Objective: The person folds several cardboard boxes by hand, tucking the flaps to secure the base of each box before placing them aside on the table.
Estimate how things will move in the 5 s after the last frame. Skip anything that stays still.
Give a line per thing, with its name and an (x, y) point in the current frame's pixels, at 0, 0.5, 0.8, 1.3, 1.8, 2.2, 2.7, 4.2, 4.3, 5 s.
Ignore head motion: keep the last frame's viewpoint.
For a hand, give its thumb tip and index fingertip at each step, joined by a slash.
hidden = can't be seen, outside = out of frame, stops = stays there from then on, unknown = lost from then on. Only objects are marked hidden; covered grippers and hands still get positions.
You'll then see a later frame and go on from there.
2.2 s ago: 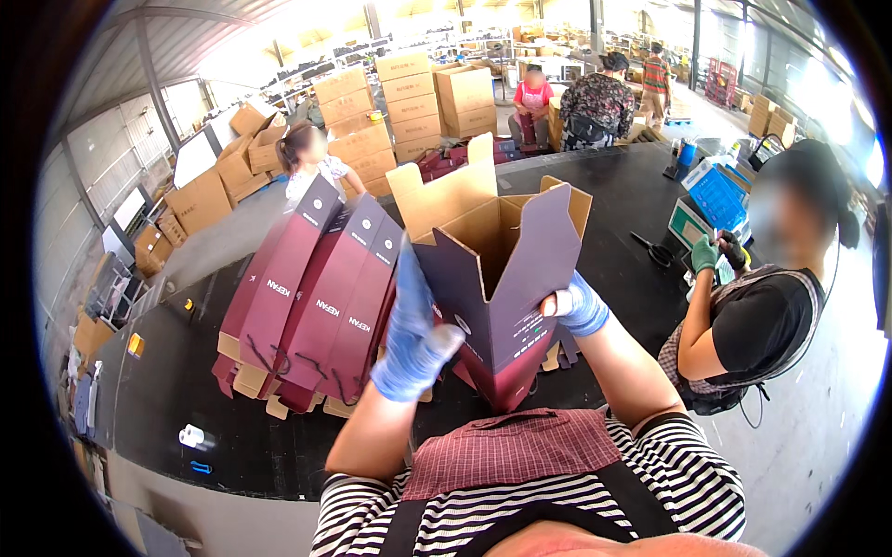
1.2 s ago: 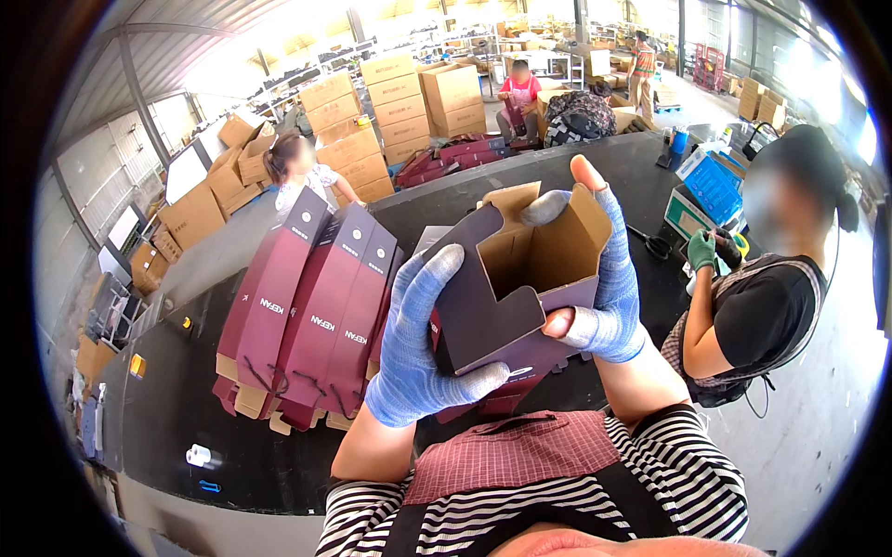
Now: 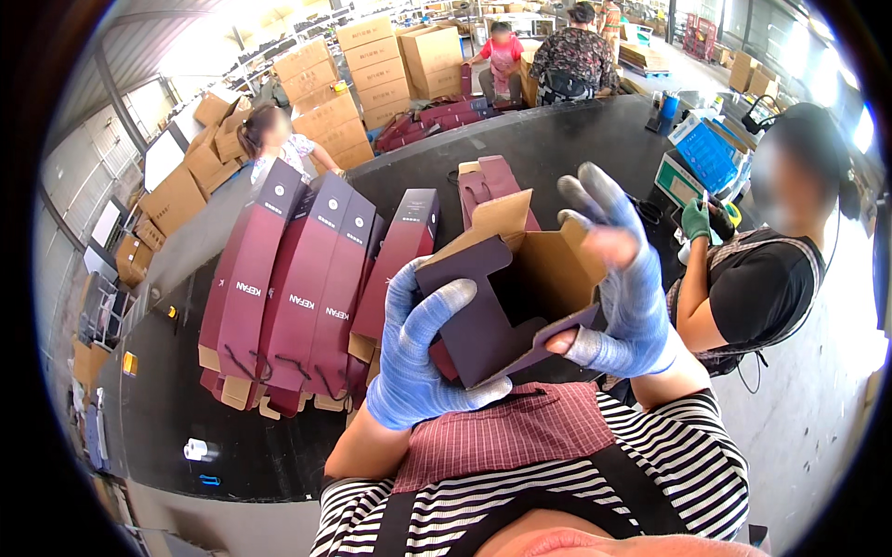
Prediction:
maroon and navy cardboard box: (509, 299) (512, 305) (510, 305) (514, 305) (540, 311) (547, 315) (523, 301) (548, 289) (552, 288) (607, 287)
left hand: (511, 390)/(469, 287) (509, 397)/(459, 278) (507, 398)/(456, 279) (512, 393)/(505, 294) (506, 396)/(511, 323) (513, 399)/(515, 331) (526, 394)/(525, 317) (578, 366)/(520, 254) (580, 365)/(525, 254) (598, 361)/(553, 260)
right hand: (549, 356)/(581, 237) (541, 323)/(547, 187) (539, 321)/(537, 195) (545, 316)/(532, 209) (543, 342)/(508, 279) (548, 354)/(493, 313) (560, 322)/(531, 275) (577, 296)/(570, 252) (579, 294)/(574, 247) (607, 284)/(607, 251)

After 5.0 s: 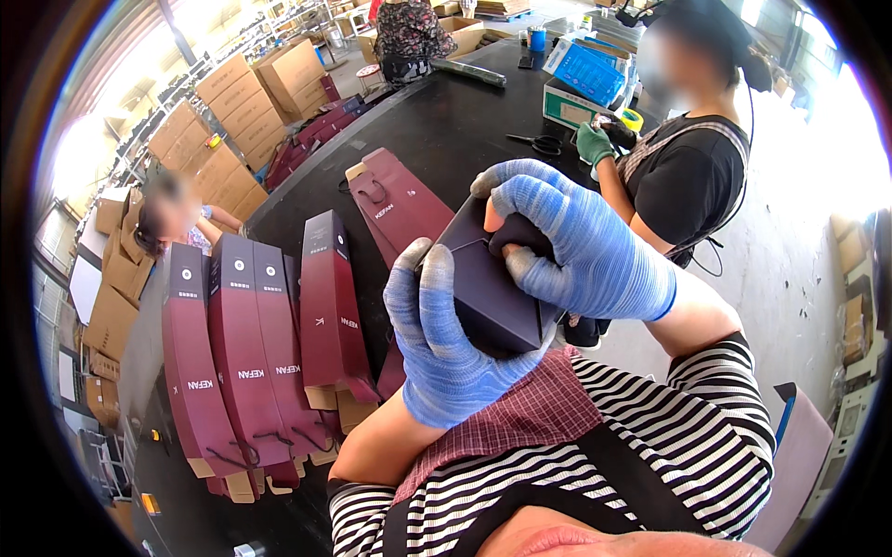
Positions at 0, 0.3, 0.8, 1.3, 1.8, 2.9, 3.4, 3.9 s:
maroon and navy cardboard box: (496, 276) (496, 275) (503, 275) (467, 283) (420, 286) (307, 283) (304, 301) (304, 301)
maroon and navy cardboard box: (401, 209) (401, 209) (401, 209) (401, 209) (401, 209) (422, 231) (420, 234) (339, 201)
left hand: (543, 324)/(440, 252) (545, 321)/(438, 254) (544, 322)/(440, 255) (514, 334)/(390, 271) (478, 341)/(364, 288) (374, 334)/(367, 315) (400, 313)/(395, 267) (308, 267)/(277, 221)
right hand: (516, 247)/(500, 213) (511, 248)/(501, 221) (506, 243)/(500, 224) (463, 263)/(440, 229) (455, 233)/(411, 193) (505, 262)/(507, 257) (495, 259)/(490, 258) (459, 167)/(460, 115)

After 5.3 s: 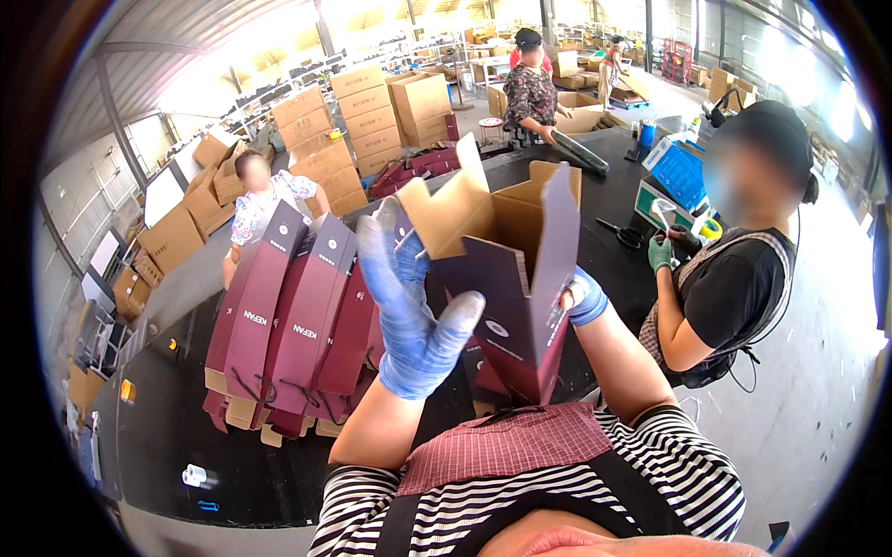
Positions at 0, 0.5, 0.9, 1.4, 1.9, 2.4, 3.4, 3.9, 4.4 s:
maroon and navy cardboard box: (509, 272) (543, 286) (579, 286) (598, 294) (613, 289) (609, 285) (596, 299) (600, 304) (632, 306)
left hand: (488, 298)/(364, 204) (513, 310)/(503, 205) (535, 360)/(544, 258) (563, 375)/(573, 286) (563, 370)/(571, 294) (589, 349)/(583, 240) (585, 367)/(599, 316) (603, 381)/(616, 329) (629, 378)/(632, 297)
right hand: (551, 306)/(496, 245) (597, 282)/(528, 209) (599, 287)/(601, 251) (604, 344)/(606, 249) (626, 302)/(626, 227) (630, 291)/(624, 233) (618, 323)/(599, 274) (611, 335)/(606, 300) (647, 309)/(654, 287)

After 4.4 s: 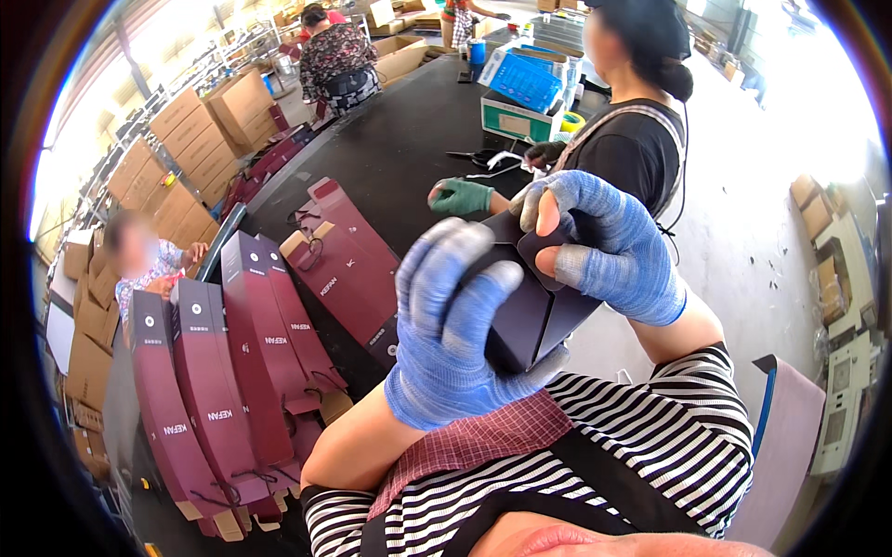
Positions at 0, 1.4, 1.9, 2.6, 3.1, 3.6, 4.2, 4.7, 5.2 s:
maroon and navy cardboard box: (527, 290) (509, 267) (446, 279) (387, 214) (228, 336) (231, 333) (232, 349) stops
maroon and navy cardboard box: (348, 285) (348, 285) (348, 285) (348, 285) (348, 285) (363, 302) (340, 221) (328, 260) (352, 232)
left hand: (554, 343)/(519, 259) (536, 331)/(479, 246) (522, 329)/(434, 235) (414, 314)/(322, 233) (238, 327)/(207, 298) (263, 354)/(243, 326) (308, 279)/(302, 261) (315, 289)/(253, 254) (378, 290)/(275, 264)
right hand: (545, 264)/(544, 232) (532, 253)/(511, 242) (498, 233)/(467, 194) (567, 76)/(536, 57) (447, 285)/(442, 280) (449, 334)/(457, 329) (422, 167)/(398, 176) (402, 233)/(320, 183) (420, 275)/(363, 231)

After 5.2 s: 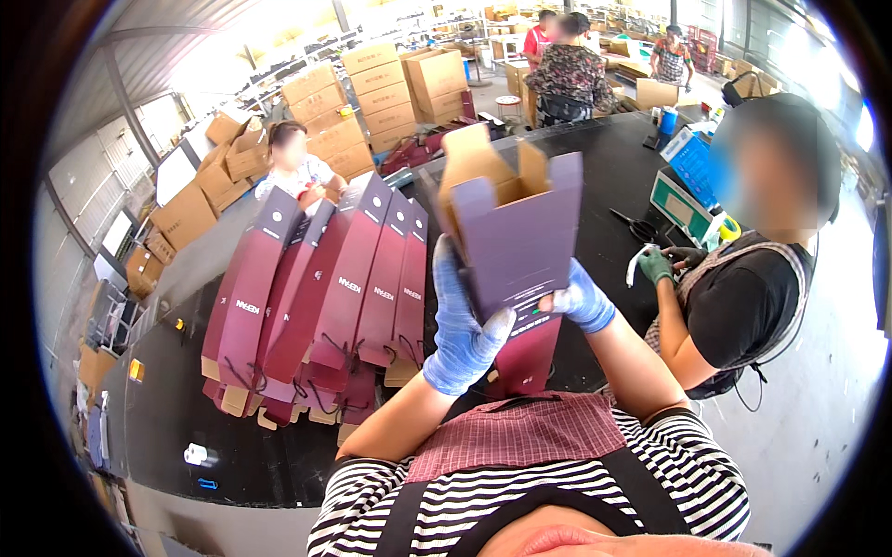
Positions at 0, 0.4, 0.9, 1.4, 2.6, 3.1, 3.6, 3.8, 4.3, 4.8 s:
maroon and navy cardboard box: (513, 251) (532, 281) (517, 277) (486, 268) (507, 288) (518, 294) (517, 300) (516, 304) (503, 317) (513, 327)
left hand: (504, 302)/(429, 236) (621, 449)/(671, 425) (469, 317)/(472, 250) (495, 317)/(470, 240) (525, 348)/(450, 244) (529, 361)/(464, 246) (469, 284)/(461, 197) (465, 294)/(454, 201) (494, 334)/(472, 211) (498, 371)/(469, 229)
right hand: (542, 308)/(514, 248) (591, 307)/(559, 262) (553, 302)/(513, 264) (592, 268)/(564, 184) (571, 314)/(530, 267) (561, 342)/(541, 283) (557, 356)/(539, 293) (558, 365)/(537, 299) (564, 381)/(542, 311) (563, 401)/(545, 324)

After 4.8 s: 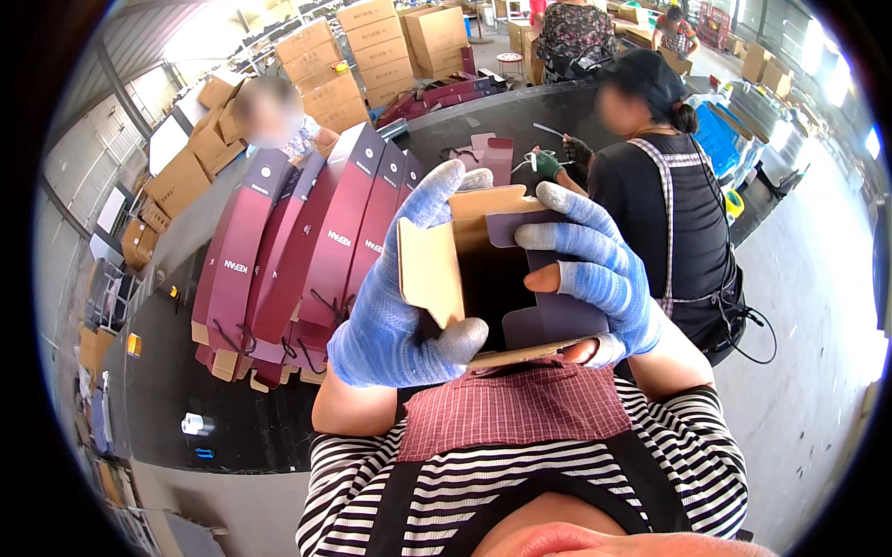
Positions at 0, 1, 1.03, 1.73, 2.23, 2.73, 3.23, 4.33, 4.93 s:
maroon and navy cardboard box: (505, 281) (523, 290) (522, 290) (522, 290) (516, 284) (520, 283) (515, 276) stops
left hand: (486, 333)/(455, 169) (503, 354)/(434, 183) (505, 348)/(443, 189) (512, 328)/(465, 199) (512, 322)/(464, 193) (514, 329)/(503, 200) (490, 330)/(499, 237) (489, 330)/(496, 274) (490, 328)/(496, 275)
right hand: (558, 368)/(541, 280) (574, 377)/(553, 256) (573, 374)/(552, 251) (559, 367)/(522, 294) (555, 362)/(518, 284) (559, 359)/(521, 283) (551, 372)/(534, 216) (538, 359)/(530, 244) (533, 357)/(528, 241)

